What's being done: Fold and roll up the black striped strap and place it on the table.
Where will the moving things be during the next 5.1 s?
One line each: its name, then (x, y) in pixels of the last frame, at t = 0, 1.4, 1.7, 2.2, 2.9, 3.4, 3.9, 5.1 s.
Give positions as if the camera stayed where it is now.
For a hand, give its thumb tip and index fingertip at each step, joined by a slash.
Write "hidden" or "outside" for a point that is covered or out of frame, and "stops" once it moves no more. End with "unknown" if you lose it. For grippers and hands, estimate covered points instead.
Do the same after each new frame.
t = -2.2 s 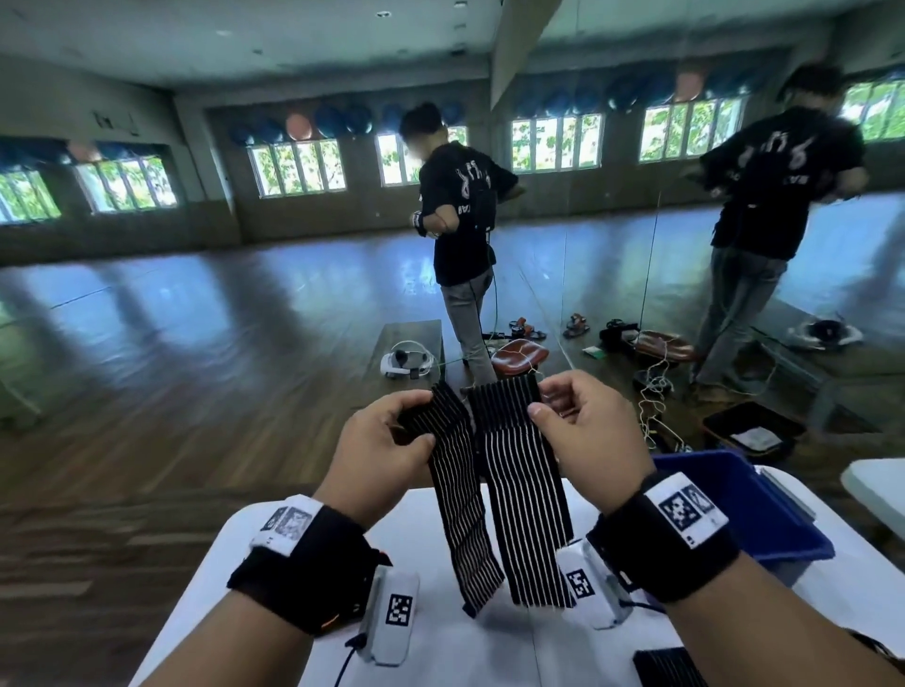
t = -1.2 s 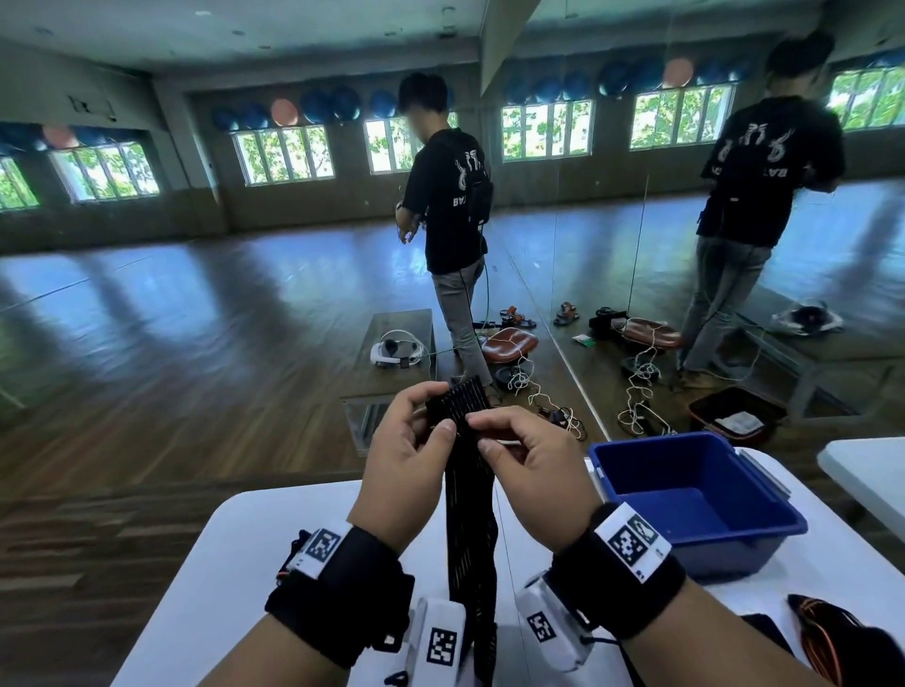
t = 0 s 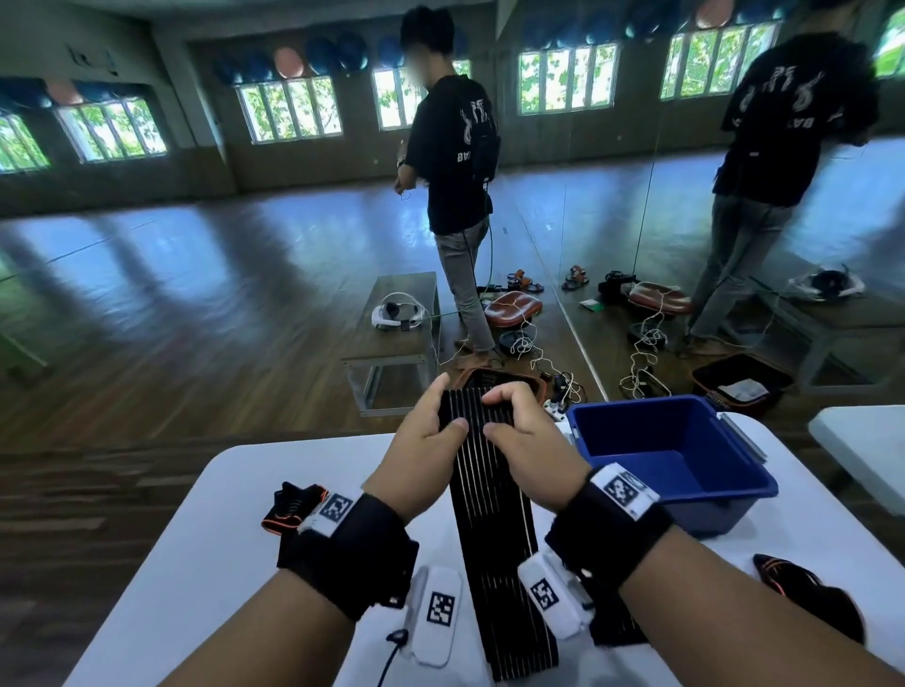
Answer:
black strap with white stripes: (496, 531) (486, 605) (486, 605) (487, 601) (485, 597) (483, 600) (490, 600) (466, 621)
left hand: (461, 419)/(456, 367) outside outside outside outside outside/(467, 671) (471, 681)/outside (452, 684)/outside
right hand: (490, 423)/(484, 401) outside outside outside outside outside/(520, 661) outside (511, 657)/(519, 677)

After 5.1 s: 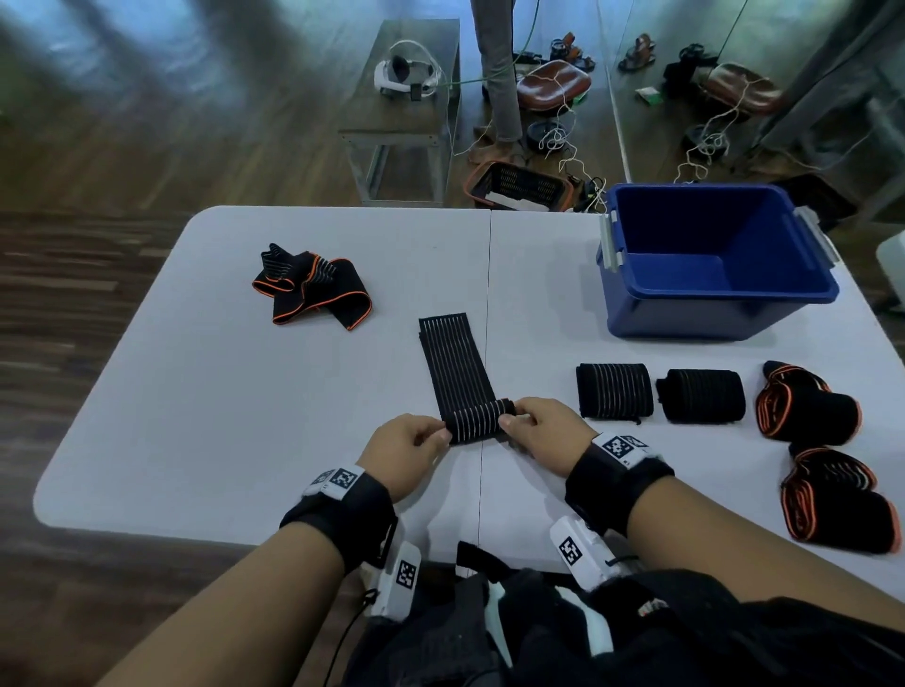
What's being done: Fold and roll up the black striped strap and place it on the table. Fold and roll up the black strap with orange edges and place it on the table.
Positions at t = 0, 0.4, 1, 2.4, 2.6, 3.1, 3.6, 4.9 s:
black strap with white stripes: (462, 385) (473, 405) (463, 398) (637, 477) (683, 484) (732, 471) stops
left hand: (443, 431)/(445, 452) (442, 430)/(438, 435) (454, 429)/(449, 437) (621, 459)/(601, 441) (665, 461)/(639, 459) (683, 463)/(679, 449) (414, 388)/(408, 384) (276, 276)/(269, 284)
right hand: (502, 417)/(507, 432) (495, 418)/(512, 429) (493, 413)/(498, 408) (644, 480)/(658, 459) (706, 483)/(732, 472) (781, 475)/(795, 459) (513, 373)/(518, 360) (327, 276)/(327, 285)

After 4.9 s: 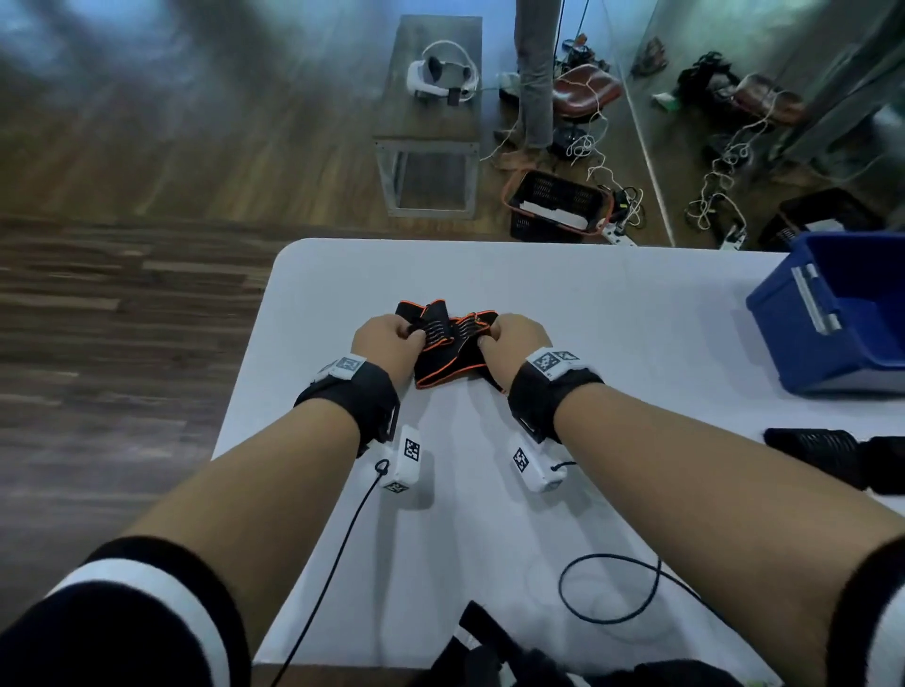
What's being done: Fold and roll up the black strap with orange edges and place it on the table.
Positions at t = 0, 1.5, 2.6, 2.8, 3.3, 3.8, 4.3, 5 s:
black strap with orange edges: (452, 346) (749, 348) (780, 387) (784, 386) (731, 389) (628, 421) (610, 467) (623, 472)
left hand: (419, 334)/(413, 344) (869, 143)/outside outside outside (830, 326)/(852, 240) (638, 315)/(649, 268) (598, 376)/(613, 348) (586, 496)/(611, 498)
right hand: (489, 337)/(498, 350) outside outside outside (889, 309)/outside (667, 531)/(661, 434) (666, 571)/(660, 514) (712, 552)/(702, 567)

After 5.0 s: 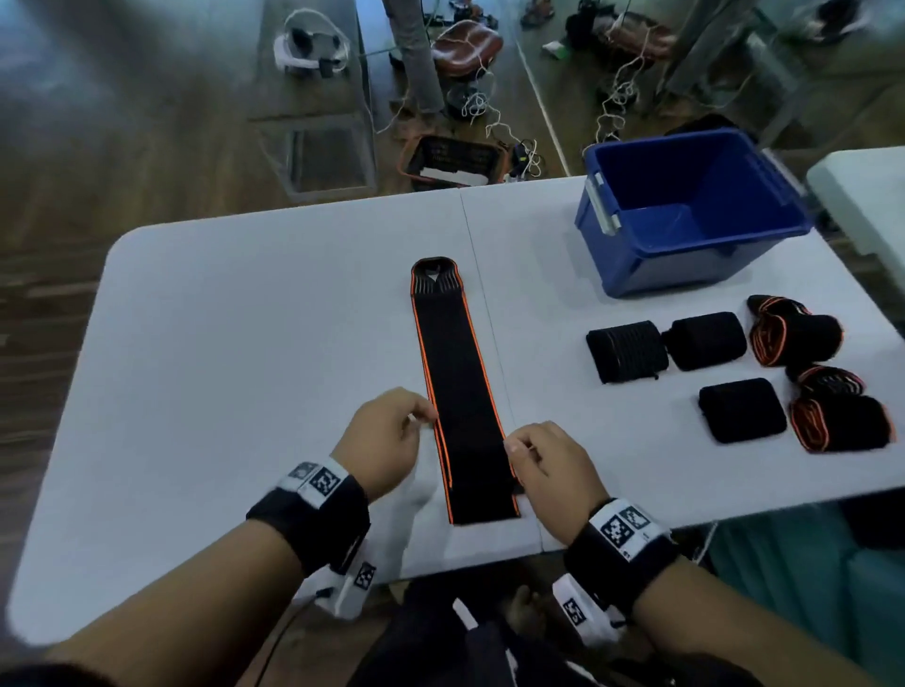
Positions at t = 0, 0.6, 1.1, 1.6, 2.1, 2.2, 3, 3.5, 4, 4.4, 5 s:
black strap with orange edges: (461, 394) (462, 397) (459, 396) (456, 395) (449, 381) (448, 380) (448, 381) (455, 380) (464, 406) stops
left hand: (409, 418)/(432, 415) (434, 523)/(453, 470) (470, 528)/(455, 474) (470, 525)/(460, 470) (455, 470)/(444, 443) (456, 465)/(440, 437) (446, 496)/(451, 447) (444, 452)/(444, 474) (456, 461)/(437, 454) (440, 486)/(447, 441) (454, 454)/(442, 483)
right hand: (514, 442)/(508, 457) (510, 459)/(504, 470) (499, 530)/(491, 472) (501, 515)/(485, 479) (490, 454)/(483, 436) (487, 450)/(485, 424) (491, 485)/(478, 438) (490, 439)/(502, 456) (502, 452)/(503, 443) (486, 498)/(494, 446) (491, 439)/(523, 467)

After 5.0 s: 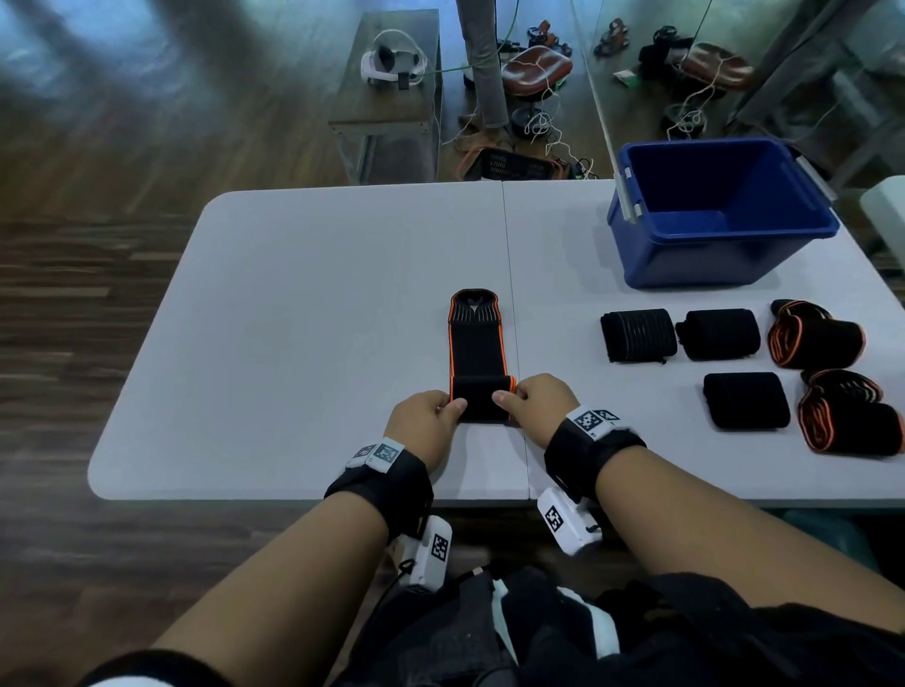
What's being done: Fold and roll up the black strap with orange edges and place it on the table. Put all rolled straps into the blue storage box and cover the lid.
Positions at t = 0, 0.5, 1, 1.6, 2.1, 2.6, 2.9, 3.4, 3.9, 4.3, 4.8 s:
black strap with orange edges: (478, 361) (481, 373) (482, 368) (497, 412) (630, 414) (647, 408) stops
rolled orange-edged black strap: (816, 337) (816, 337) (816, 337) (816, 337) (816, 337) (816, 337) (816, 337) (805, 335) (820, 292) (713, 211) (664, 260)
left hand: (460, 398)/(446, 424) (451, 412)/(464, 393) (460, 399)/(459, 376) (477, 411)/(468, 397) (611, 418)/(601, 422) (609, 292)/(596, 295) (648, 215)/(634, 196) (667, 213)/(661, 197) (662, 212)/(649, 183) (665, 228)/(649, 193) (668, 240)/(649, 197)
right hand: (495, 390)/(521, 419) (491, 395)/(504, 380) (501, 398)/(508, 409) (518, 392)/(543, 437) (675, 421)/(681, 427) (830, 372)/(815, 355) (872, 338)/(838, 282) (818, 341)/(777, 312) (827, 292)/(796, 263) (717, 215)/(684, 173) (667, 261)/(631, 227)

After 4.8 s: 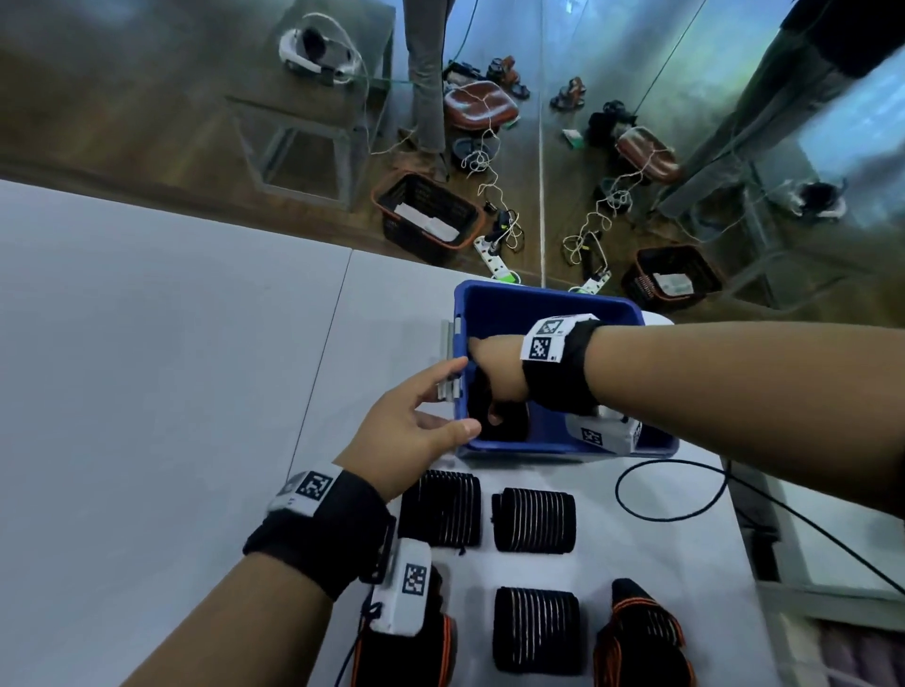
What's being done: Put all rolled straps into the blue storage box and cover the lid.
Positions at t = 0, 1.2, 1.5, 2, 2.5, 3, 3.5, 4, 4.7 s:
rolled orange-edged black strap: (642, 644) (642, 672) (645, 676) (649, 447) (508, 363) (501, 367) (532, 397) stops
rolled black striped strap: (534, 520) (534, 520) (534, 520) (534, 520) (534, 520) (534, 520) (534, 520) (526, 518) (600, 493)
right hand: (493, 424)/(471, 359) outside/(623, 608) outside/(623, 620) (651, 469)/(626, 405) (503, 363)/(491, 337) (499, 366)/(500, 337) (579, 453)/(569, 424) (542, 550)/(527, 495) (620, 512)/(615, 469)

